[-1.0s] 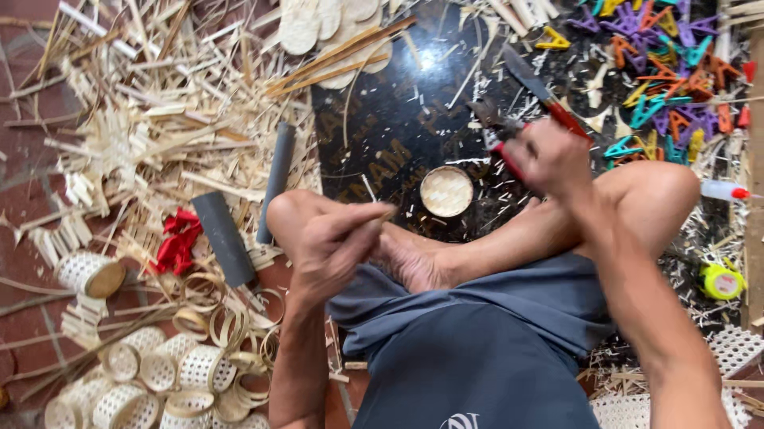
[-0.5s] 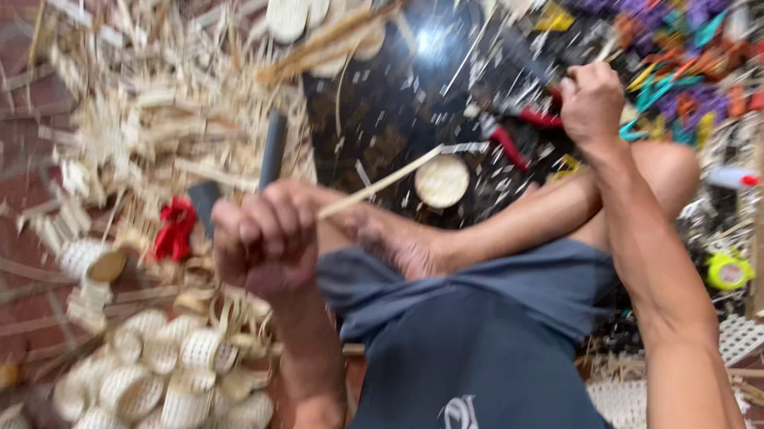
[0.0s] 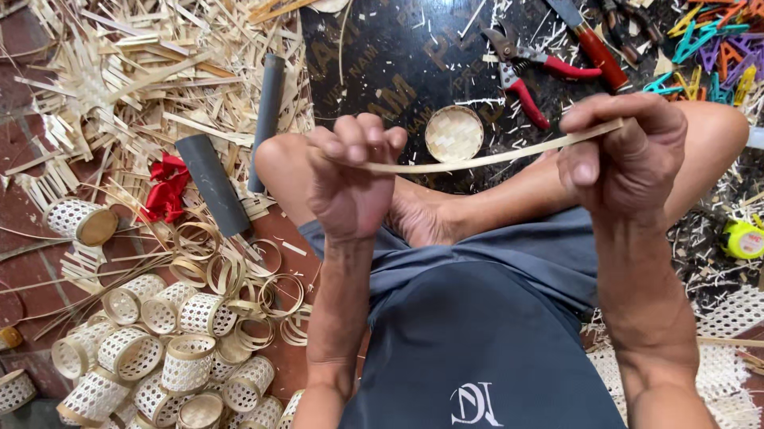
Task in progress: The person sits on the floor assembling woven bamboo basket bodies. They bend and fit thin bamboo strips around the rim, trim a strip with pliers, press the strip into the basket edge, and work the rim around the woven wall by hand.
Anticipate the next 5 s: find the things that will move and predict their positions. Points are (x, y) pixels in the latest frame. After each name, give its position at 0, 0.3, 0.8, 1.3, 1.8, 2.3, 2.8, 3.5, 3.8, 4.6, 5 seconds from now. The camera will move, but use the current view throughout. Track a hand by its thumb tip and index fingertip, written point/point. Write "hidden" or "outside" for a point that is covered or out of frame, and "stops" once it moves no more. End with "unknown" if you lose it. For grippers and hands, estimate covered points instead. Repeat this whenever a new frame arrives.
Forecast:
thin bamboo rim strip: (468, 163) (469, 158) (455, 107) (454, 106) (456, 112) (456, 109) (455, 109) (455, 107) (453, 108) (452, 106) (452, 97)
left hand: (315, 161)/(341, 159) (416, 210)/(417, 197) (442, 173)/(440, 165) (452, 157)/(445, 157) (438, 168)/(437, 165) (437, 166)/(440, 161) (434, 171)/(439, 163) (439, 165)/(441, 157) (439, 166)/(438, 160) (441, 163)/(439, 157) (436, 154)/(442, 150)
right hand: (640, 132)/(606, 113) (535, 193)/(524, 178) (479, 179)/(475, 169) (469, 178)/(464, 164) (450, 153)/(452, 150) (460, 173)/(458, 165) (455, 156)/(452, 151) (461, 165)/(457, 159) (457, 166)/(456, 160) (453, 164)/(454, 158) (456, 150)/(458, 148)

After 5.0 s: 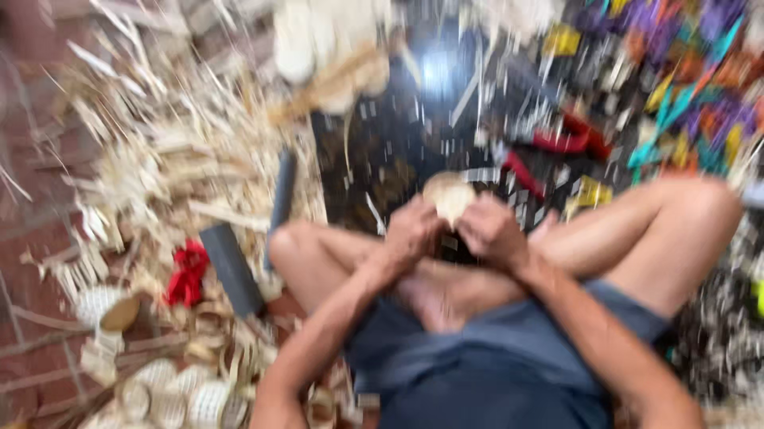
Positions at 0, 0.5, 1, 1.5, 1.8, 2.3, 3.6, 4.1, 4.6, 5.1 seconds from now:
left hand: (439, 228)/(444, 224) (449, 214)/(451, 208) (450, 219)/(453, 214) (455, 213)/(452, 214) (455, 212)/(451, 213) (453, 220)/(451, 220) (450, 223)/(449, 221) (447, 231)/(452, 224) (441, 235)/(444, 228) (444, 226)/(440, 222)
right hand: (458, 224)/(460, 222) (459, 211)/(463, 203) (464, 210)/(467, 209) (464, 210)/(470, 206) (464, 211)/(469, 208) (463, 218)/(467, 216) (463, 210)/(461, 211) (461, 209)/(457, 208) (465, 226)/(470, 220) (467, 220)/(472, 213)

